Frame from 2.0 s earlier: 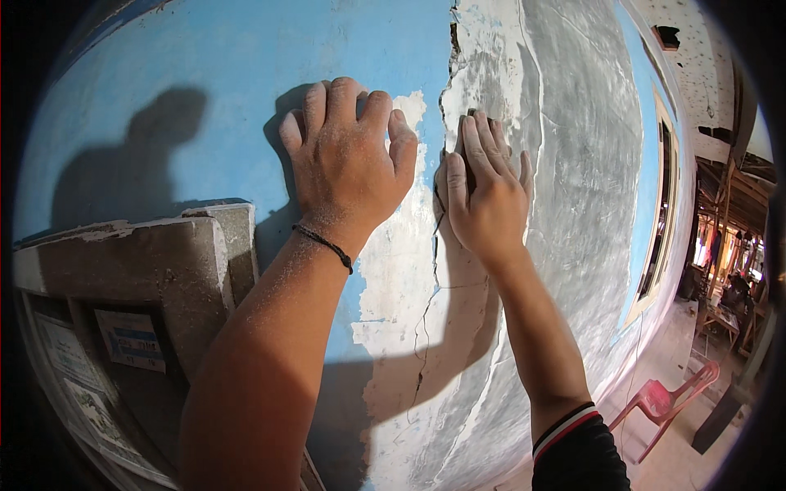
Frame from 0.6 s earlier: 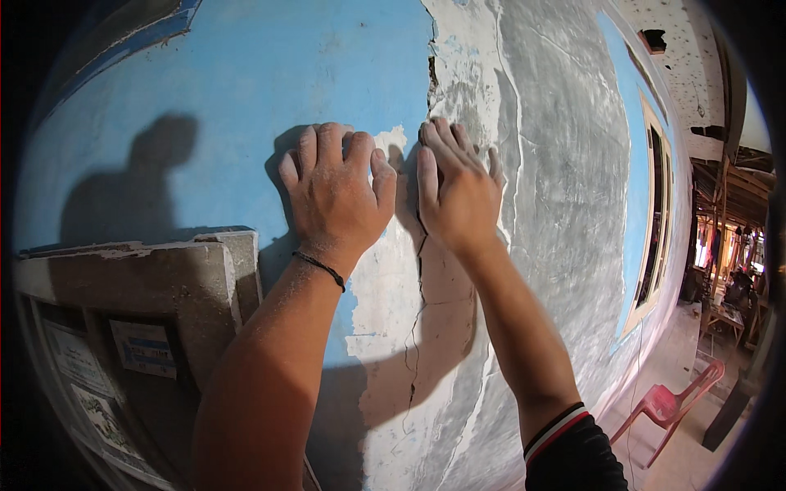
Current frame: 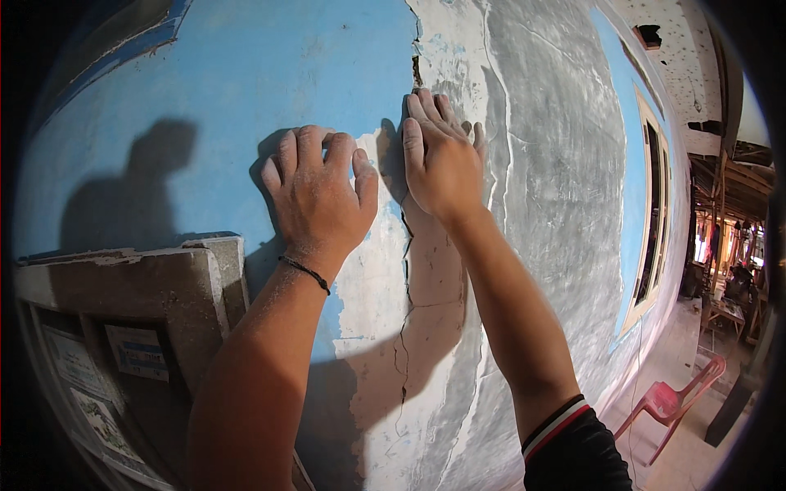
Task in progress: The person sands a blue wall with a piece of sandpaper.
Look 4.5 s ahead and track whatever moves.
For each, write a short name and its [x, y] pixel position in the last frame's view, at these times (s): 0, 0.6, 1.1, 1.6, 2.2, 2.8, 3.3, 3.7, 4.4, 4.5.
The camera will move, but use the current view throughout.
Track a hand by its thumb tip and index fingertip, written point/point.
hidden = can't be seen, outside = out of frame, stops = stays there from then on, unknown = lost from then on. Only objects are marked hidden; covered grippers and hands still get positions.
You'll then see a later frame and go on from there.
brown sandpaper: [427, 123] [414, 180] [417, 163] [427, 119] [408, 182] [417, 167] [425, 122] [417, 165] [407, 190] [423, 211]
left hand: [357, 157]/[346, 149] [353, 163]/[342, 150] [357, 163]/[345, 145] [373, 165]/[350, 148] [363, 171]/[343, 157] [370, 169]/[349, 155] [367, 167]/[355, 151] [362, 168]/[349, 154] [350, 170]/[340, 156] [355, 168]/[345, 156]
right hand: [411, 133]/[417, 103] [395, 188]/[409, 144] [396, 174]/[436, 115] [395, 129]/[443, 81] [381, 189]/[426, 129] [390, 178]/[430, 121] [395, 128]/[422, 82] [392, 178]/[416, 130] [395, 191]/[406, 151] [404, 212]/[413, 171]

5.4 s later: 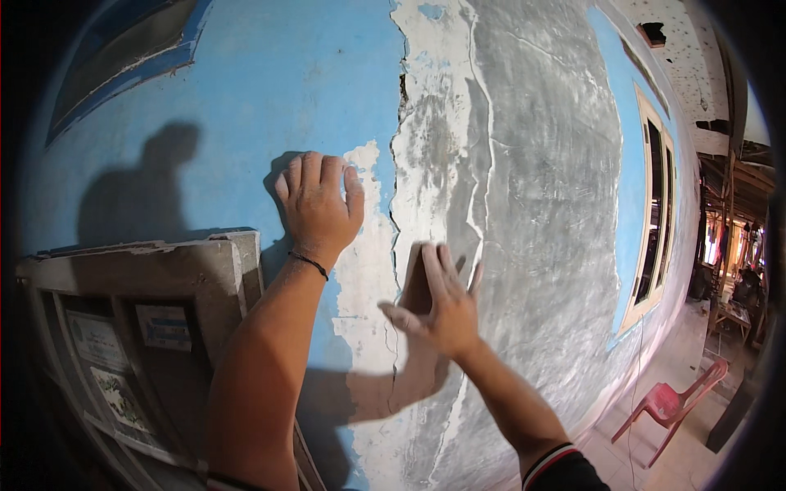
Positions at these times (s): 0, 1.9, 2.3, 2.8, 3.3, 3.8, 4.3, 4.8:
brown sandpaper: [421, 279] [472, 484] outside [482, 469] [490, 463] [490, 449] [492, 447] [479, 446]
left hand: [350, 173]/[343, 167] outside outside/[445, 486] outside/[471, 469] [489, 472]/[483, 454] [491, 457]/[481, 456] [496, 454]/[483, 453] [471, 448]/[467, 450]
right hand: [388, 308]/[431, 247] [505, 470]/[486, 451] outside/[479, 461] [492, 482]/[489, 455] [498, 471]/[494, 452] [507, 446]/[497, 450] [512, 435]/[502, 441] [491, 429]/[479, 434]

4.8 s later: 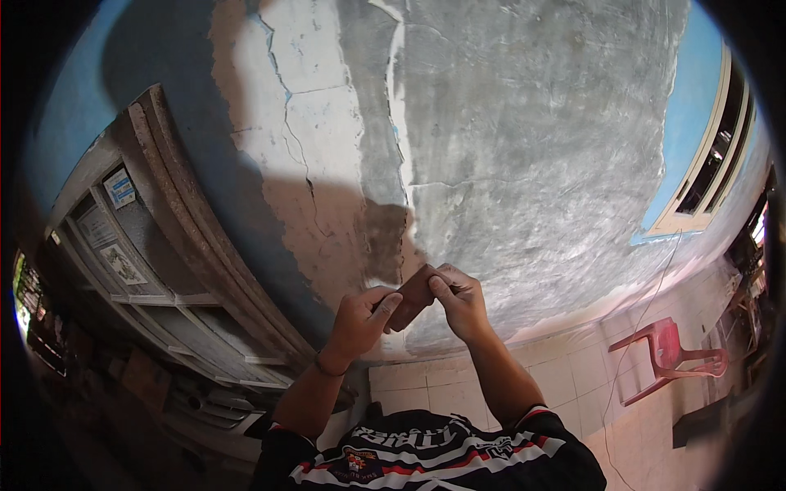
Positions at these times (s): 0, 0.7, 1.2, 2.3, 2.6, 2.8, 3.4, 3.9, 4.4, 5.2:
brown sandpaper: [411, 297] [344, 278] [344, 221] [329, 55] outside outside outside outside outside outside
left hand: [399, 298]/[401, 298] [337, 278]/[349, 279] [326, 231]/[339, 233] [298, 196]/[296, 186] [299, 200]/[298, 191] [299, 203]/[299, 193] [297, 204]/[296, 194] stops
right hand: [429, 280]/[418, 281] [344, 244]/[340, 248] [346, 216]/[357, 210] [295, 87]/[334, 26] outside outside outside outside outside outside

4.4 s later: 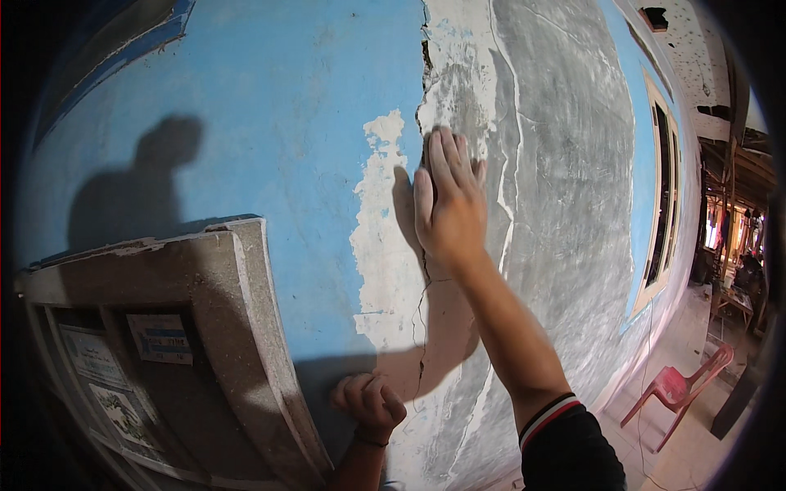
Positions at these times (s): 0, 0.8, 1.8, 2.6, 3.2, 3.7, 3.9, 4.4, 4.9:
brown sandpaper: [436, 157] [435, 145] [438, 133] [439, 121] [439, 114] [432, 151] [442, 120] [454, 101] [454, 104]
right hand: [419, 164]/[433, 127] [413, 154]/[436, 116] [399, 150]/[437, 116] [402, 137]/[439, 102] [398, 133]/[443, 96] [394, 160]/[441, 114] [402, 134]/[449, 91] [428, 107]/[461, 81] [424, 113]/[457, 88]

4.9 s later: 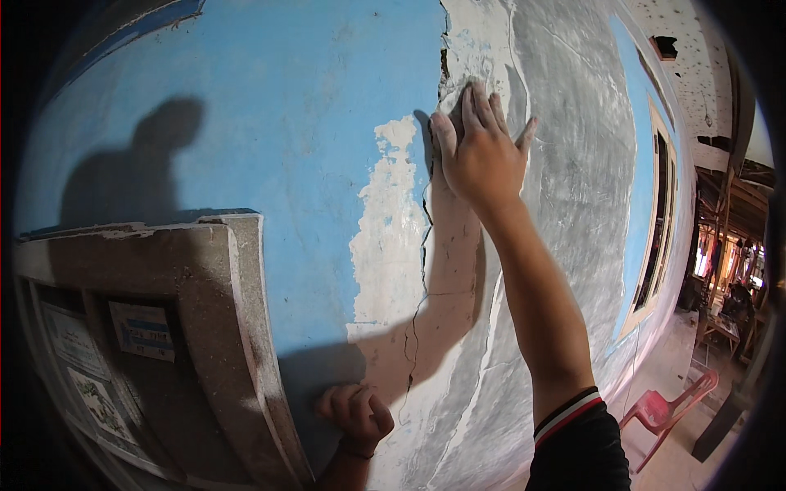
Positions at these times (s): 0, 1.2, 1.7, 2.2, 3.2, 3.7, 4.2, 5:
brown sandpaper: [463, 115] [468, 360] [446, 398] [438, 392] [446, 365] [509, 148] [491, 149] [487, 106]
left hand: [368, 399]/[371, 392] [363, 399]/[359, 388] [421, 405]/[419, 393] [432, 401]/[430, 389] [433, 370]/[429, 362] [399, 117]/[394, 100] [364, 101]/[379, 70] [370, 94]/[381, 66]
right hand: [433, 122]/[467, 100] [460, 365]/[469, 332] [473, 391]/[452, 363] [453, 404]/[455, 367] [453, 348]/[466, 325] [508, 148]/[506, 135] [462, 175]/[495, 132] [460, 110]/[489, 80]

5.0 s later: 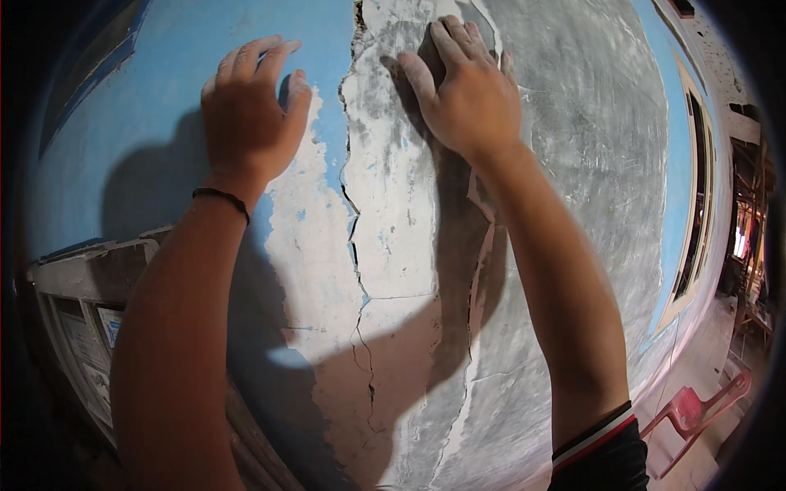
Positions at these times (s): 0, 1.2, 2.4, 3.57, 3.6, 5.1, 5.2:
brown sandpaper: [442, 54] [447, 51] [444, 83] [444, 93] [443, 111] [446, 90] [448, 32]
left hand: [287, 75]/[294, 42] [289, 76]/[293, 45] [279, 78]/[284, 49] [283, 91]/[284, 56] [283, 91]/[284, 56] [291, 85]/[292, 55] [293, 83]/[291, 55]
right hand: [402, 65]/[443, 23] [414, 64]/[450, 28] [414, 83]/[448, 53] [410, 107]/[446, 69] [412, 115]/[448, 75] [418, 91]/[446, 54] [419, 40]/[444, 21]

